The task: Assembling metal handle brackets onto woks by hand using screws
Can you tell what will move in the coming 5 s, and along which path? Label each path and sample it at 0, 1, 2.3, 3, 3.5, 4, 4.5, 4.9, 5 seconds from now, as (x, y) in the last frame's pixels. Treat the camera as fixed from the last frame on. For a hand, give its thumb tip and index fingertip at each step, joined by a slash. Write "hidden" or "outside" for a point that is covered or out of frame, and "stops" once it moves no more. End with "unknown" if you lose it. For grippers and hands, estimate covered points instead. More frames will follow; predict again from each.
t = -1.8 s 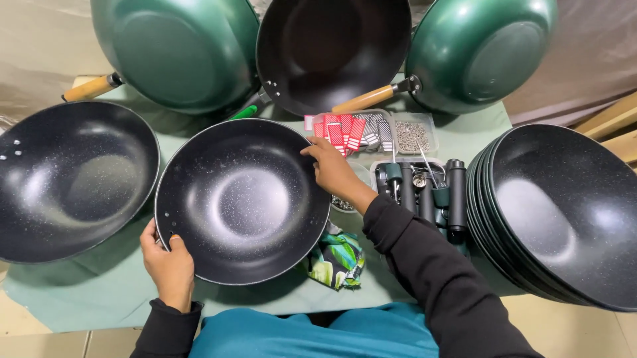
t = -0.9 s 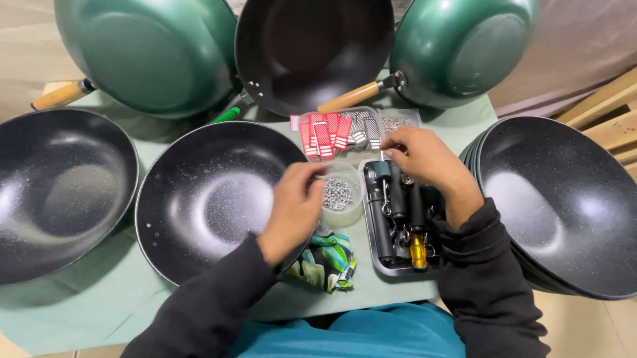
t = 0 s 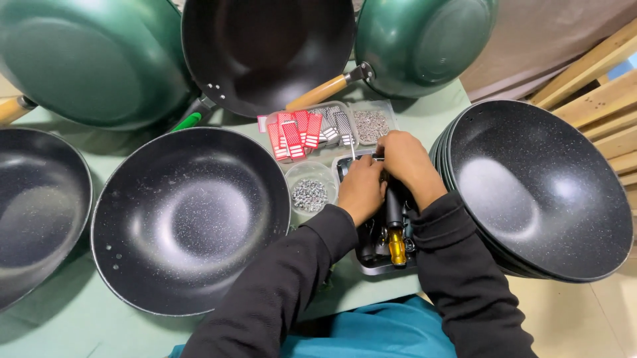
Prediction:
shiny metal handle bracket: hidden hidden hidden hidden (367, 135) (360, 131) (300, 151) (230, 192) (224, 192)
left hand: (384, 184)/(381, 171) (365, 165)/(366, 157) (368, 171)/(374, 161) (370, 168)/(373, 159) (372, 148)/(367, 145) (359, 149)/(354, 137) (307, 158)/(296, 141) (233, 207)/(227, 177) (227, 208)/(221, 178)
right hand: (390, 157)/(381, 155) (377, 156)/(374, 156) (392, 148)/(390, 153) (392, 138)/(387, 143) (375, 129)/(369, 121) (367, 135)/(369, 114) (312, 152)/(313, 132) (240, 192)/(240, 167) (239, 197)/(236, 171)

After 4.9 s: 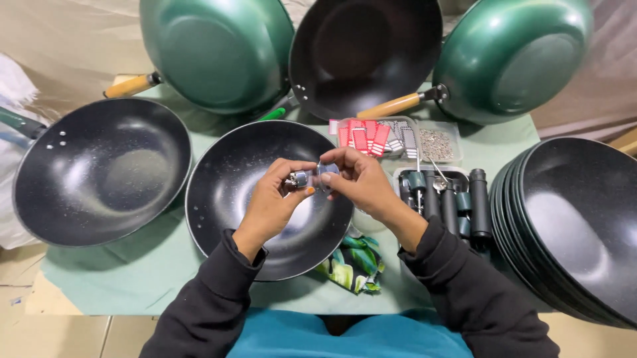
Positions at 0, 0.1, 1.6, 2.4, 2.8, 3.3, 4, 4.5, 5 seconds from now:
shiny metal handle bracket: (313, 177) (308, 176) (316, 177) (312, 182) (310, 162) (287, 167) (216, 186) (184, 198) (166, 213)
left hand: (314, 190)/(314, 163) (309, 190)/(309, 164) (320, 181)/(317, 157) (293, 169)/(301, 163) (303, 175)/(297, 164) (284, 170)/(279, 159) (223, 183)/(218, 189) (185, 191)/(185, 204) (167, 210)/(168, 214)
right hand: (322, 178)/(323, 157) (320, 182)/(320, 160) (323, 190)/(318, 188) (326, 182)/(319, 162) (327, 166)/(325, 174) (306, 167)/(305, 178) (328, 228)/(331, 218) (329, 232)/(335, 226) (261, 290)/(252, 266)

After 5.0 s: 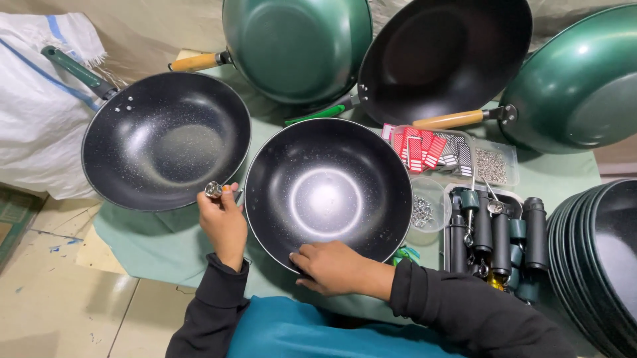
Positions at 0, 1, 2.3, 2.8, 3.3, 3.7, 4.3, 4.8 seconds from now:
left hand: (224, 189)/(223, 194) (244, 195)/(233, 195) (243, 193)/(231, 193) (243, 192)/(232, 192) (243, 192)/(232, 192) (245, 191)/(233, 192) (244, 189)/(238, 190) (246, 192)/(240, 191)
right hand: (301, 283)/(295, 258) (309, 271)/(311, 260) (423, 183)/(416, 182) (416, 197)/(414, 196) (419, 198)/(415, 198) (427, 195)/(427, 193) (336, 190)/(331, 189) (267, 168)/(265, 169)

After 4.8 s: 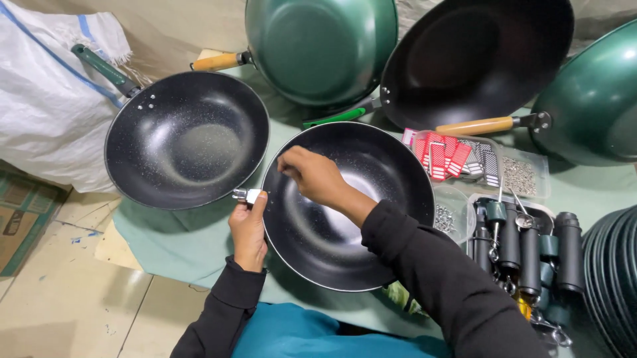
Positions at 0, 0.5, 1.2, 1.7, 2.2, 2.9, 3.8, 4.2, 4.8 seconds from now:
black speckled wok without handle: (348, 206) (349, 216) (349, 234) stops
shiny metal handle bracket: (250, 196) (248, 203) (245, 204) (239, 202) (242, 208) (240, 210) (235, 214) (234, 213) (235, 205)
small silver screw: hidden hidden hidden (267, 193) (259, 195) hidden hidden (249, 210) (253, 203)
left hand: (263, 194)/(257, 192) (263, 202)/(257, 199) (257, 201)/(256, 205) (243, 198)/(242, 196) (262, 196)/(254, 196) (254, 199)/(247, 197) (248, 199)/(234, 196) (243, 200)/(239, 196) (248, 208)/(247, 199)
right hand: (285, 171)/(284, 171) (302, 156)/(303, 157) (297, 169)/(293, 168) (273, 191)/(270, 189) (264, 196)/(261, 193) (290, 200)/(279, 197) (258, 208)/(256, 202) (254, 210)/(255, 209) (258, 203)/(258, 202)

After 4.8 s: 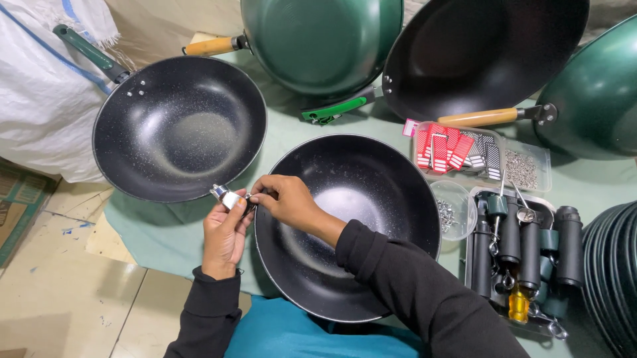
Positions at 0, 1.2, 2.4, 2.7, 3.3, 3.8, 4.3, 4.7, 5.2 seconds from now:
shiny metal handle bracket: (231, 199) (243, 199) (244, 198) (244, 199) (244, 199) (241, 206) (240, 204) stops
small silver screw: (249, 197) (272, 198) (270, 196) (269, 197) hidden hidden (266, 197) stops
left hand: (244, 202)/(243, 192) (256, 206)/(257, 199) (254, 209)/(258, 201) (253, 210)/(257, 205) (254, 211)/(255, 198) (261, 207)/(255, 196) (262, 194)/(258, 188) (266, 198)/(262, 191) (271, 199)/(265, 189)
right hand: (254, 197)/(254, 196) (276, 196)/(272, 194) (272, 192)/(271, 193) (270, 194)/(272, 195) (268, 193)/(259, 182) (268, 193)/(257, 182) (267, 194)/(271, 186) (270, 196)/(271, 196) (267, 193)/(270, 185)

